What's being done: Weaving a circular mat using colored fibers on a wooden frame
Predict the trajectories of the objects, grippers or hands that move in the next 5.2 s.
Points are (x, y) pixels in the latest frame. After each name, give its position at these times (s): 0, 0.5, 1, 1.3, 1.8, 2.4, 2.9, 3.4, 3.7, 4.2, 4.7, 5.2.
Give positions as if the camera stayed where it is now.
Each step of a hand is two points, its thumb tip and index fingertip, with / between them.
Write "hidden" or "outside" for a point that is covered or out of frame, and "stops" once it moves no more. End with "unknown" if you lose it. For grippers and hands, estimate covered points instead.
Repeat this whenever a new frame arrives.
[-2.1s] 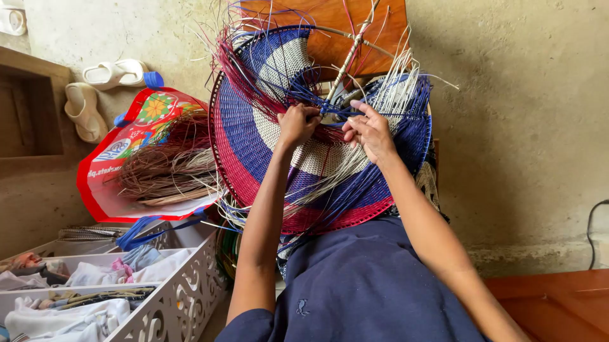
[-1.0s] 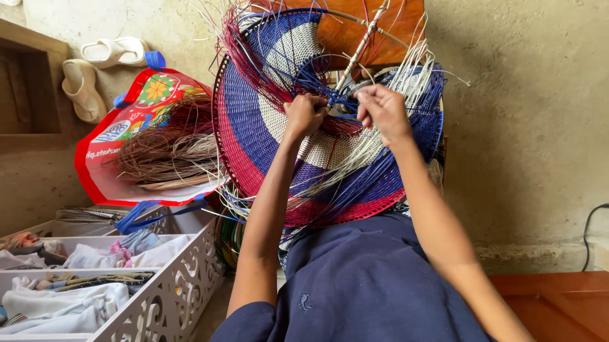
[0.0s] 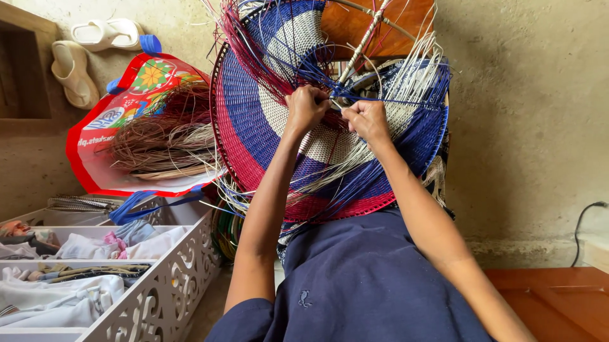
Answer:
left hand: (328, 104)/(327, 99) (328, 105)/(328, 100) (328, 105)/(329, 100) (326, 106)/(327, 102) (326, 104)/(327, 103) (327, 104)/(326, 106) (327, 105)/(325, 111) (332, 107)/(327, 113) (328, 104)/(327, 106) (328, 96)/(326, 97) (330, 106)/(327, 106) (330, 105)/(327, 108)
right hand: (344, 112)/(344, 117) (341, 109)/(342, 116) (338, 109)/(335, 117) (338, 104)/(338, 110) (333, 90)/(329, 92) (327, 89)/(325, 86) (324, 73)/(325, 73) (302, 70)/(303, 72) (323, 86)/(323, 84) (328, 62)/(328, 73) (321, 53)/(321, 70) (312, 53)/(315, 71)

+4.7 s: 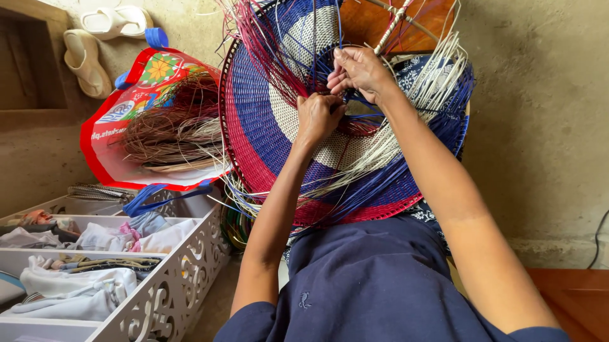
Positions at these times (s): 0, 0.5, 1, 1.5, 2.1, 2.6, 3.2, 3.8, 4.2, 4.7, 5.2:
left hand: (344, 107)/(340, 107) (343, 107)/(340, 109) (345, 95)/(337, 100) (349, 91)/(337, 97) (348, 95)/(335, 100) (342, 92)/(338, 96) (315, 87)/(314, 83) (323, 141)/(312, 118) (340, 167)/(335, 144) (350, 168)/(341, 143) (371, 188)/(343, 147)
right hand: (334, 53)/(335, 71) (325, 52)/(328, 71) (359, 62)/(363, 84) (337, 73)/(341, 81) (310, 42)/(316, 50) (342, 65)/(338, 69) (482, 141)/(483, 132) (443, 147)/(456, 130) (437, 148)/(452, 129) (432, 149)/(445, 133) (430, 151)/(442, 134)

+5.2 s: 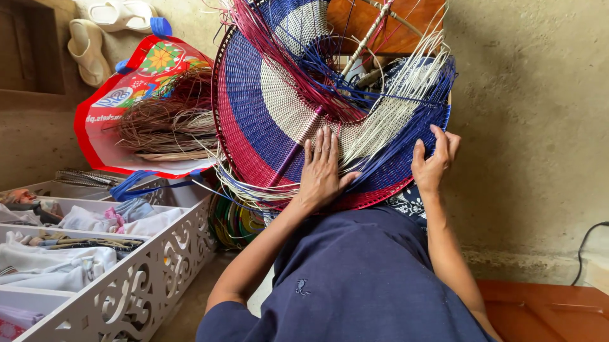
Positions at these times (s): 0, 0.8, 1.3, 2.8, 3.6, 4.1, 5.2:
circular woven striped mat on wooden frame: (330, 103) (328, 103) (330, 108) (332, 108) (333, 111) (341, 107) (346, 114)
bunch of cream fibers: (386, 120) (386, 120) (398, 119) (402, 105) (403, 109) (417, 102) (410, 90)
bunch of dark blue fibers: (402, 141) (402, 141) (412, 138) (420, 126) (426, 124) (437, 119) (451, 112)
left hand: (360, 174)/(335, 134) (353, 190)/(350, 164) (359, 206)/(372, 163) (399, 138)/(382, 141) (391, 142)/(379, 140) (394, 142)/(379, 135) (391, 160)/(415, 120)
right hand: (418, 141)/(430, 125) (415, 141)/(433, 123) (396, 143)/(418, 101) (416, 144)/(405, 141) (407, 144)/(401, 141) (401, 161)/(390, 169) (385, 159)/(393, 146)

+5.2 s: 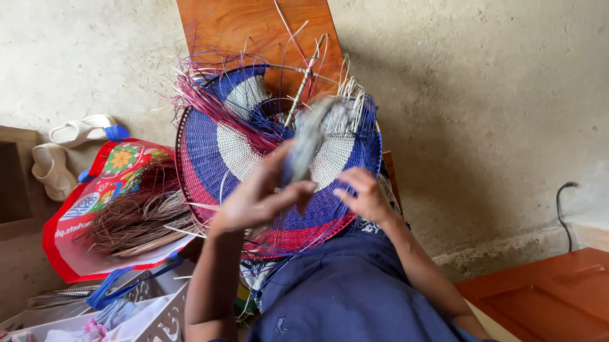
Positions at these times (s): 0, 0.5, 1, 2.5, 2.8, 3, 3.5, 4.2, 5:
bunch of cream fibers: hidden (334, 215) (383, 165) (368, 71) (348, 67) (337, 65) (336, 62) (323, 75) (323, 75)
bunch of dark blue fibers: (362, 138) (377, 167) (365, 167) (357, 167) (357, 167) (357, 167) (351, 155) (348, 171) (312, 179)
left hand: (310, 192)/(319, 156) (357, 237)/(351, 231) (334, 261)/(334, 216) (349, 126)/(347, 118) (359, 136)/(350, 121) (345, 130)/(343, 126) (354, 130)/(346, 124) (301, 148)/(283, 146) (270, 182)/(276, 173)
right hand: (334, 190)/(336, 176) (332, 171)/(392, 129) (381, 95)/(396, 106) unknown

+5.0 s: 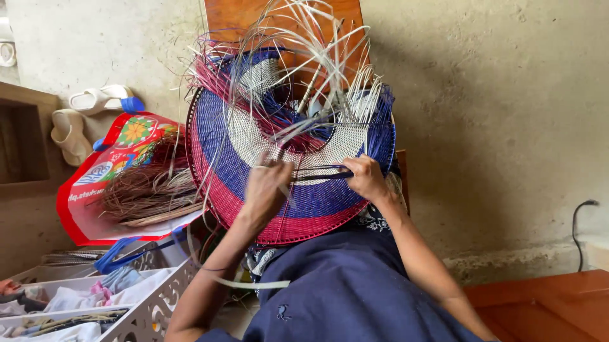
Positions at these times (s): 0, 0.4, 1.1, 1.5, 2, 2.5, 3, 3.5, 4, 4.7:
circular woven striped mat on wooden frame: (290, 149) (288, 149) (303, 146) (307, 147) (317, 140) (310, 148) (307, 150) (309, 156) stops
bunch of cream fibers: (335, 71) (335, 71) (335, 71) (335, 71) (335, 71) (335, 71) (405, 95) (394, 92) (398, 79) (434, 55)
bunch of dark blue fibers: (324, 174) (293, 192) (330, 195) stops
left hand: (281, 172)/(288, 164) (151, 251)/(146, 234) (338, 169)/(337, 168) (357, 135)/(357, 131) (367, 135)/(365, 135) (365, 142)/(361, 141) (364, 145)/(360, 145) (363, 142)/(359, 142) (365, 144)/(361, 144) (362, 138)/(358, 137)
right hand: (337, 170)/(343, 173) (342, 182)/(339, 180) (332, 192)/(336, 174) (341, 185)/(343, 176) (360, 174)/(363, 166) (388, 159)/(403, 141) (389, 152)/(409, 133) (366, 146)/(377, 148) (373, 123)/(378, 125) (396, 94)/(408, 59)

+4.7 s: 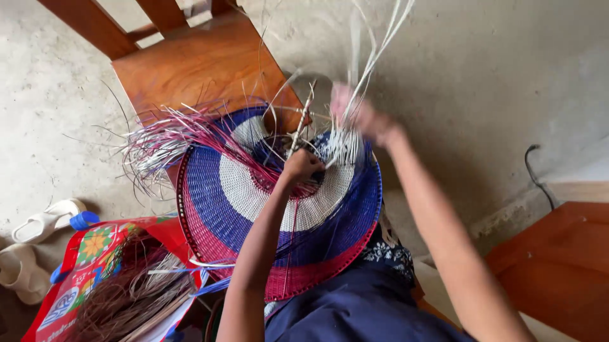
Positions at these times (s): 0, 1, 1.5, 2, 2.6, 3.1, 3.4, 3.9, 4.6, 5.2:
bunch of cream fibers: (352, 105) (310, 119) (309, 131) (329, 120) (341, 121) (335, 112) (339, 119) (337, 117) (338, 121) (327, 129)
left hand: (324, 167)/(319, 167) (322, 168)/(321, 168) (324, 167)/(323, 167) (328, 167)/(321, 147) (326, 164)/(326, 164) (331, 174)/(328, 167) (331, 171)/(327, 166) (329, 171)/(327, 167) (328, 174)/(325, 170) (333, 172)/(331, 167)
right hand: (337, 126)/(335, 93) (337, 168)/(340, 168) (330, 165)/(336, 165) (327, 152)/(333, 156) (329, 163)/(338, 165) (324, 149)/(332, 149) (327, 163)/(337, 166) (329, 156)/(334, 156) (334, 157)/(337, 157) (335, 166)/(335, 163)

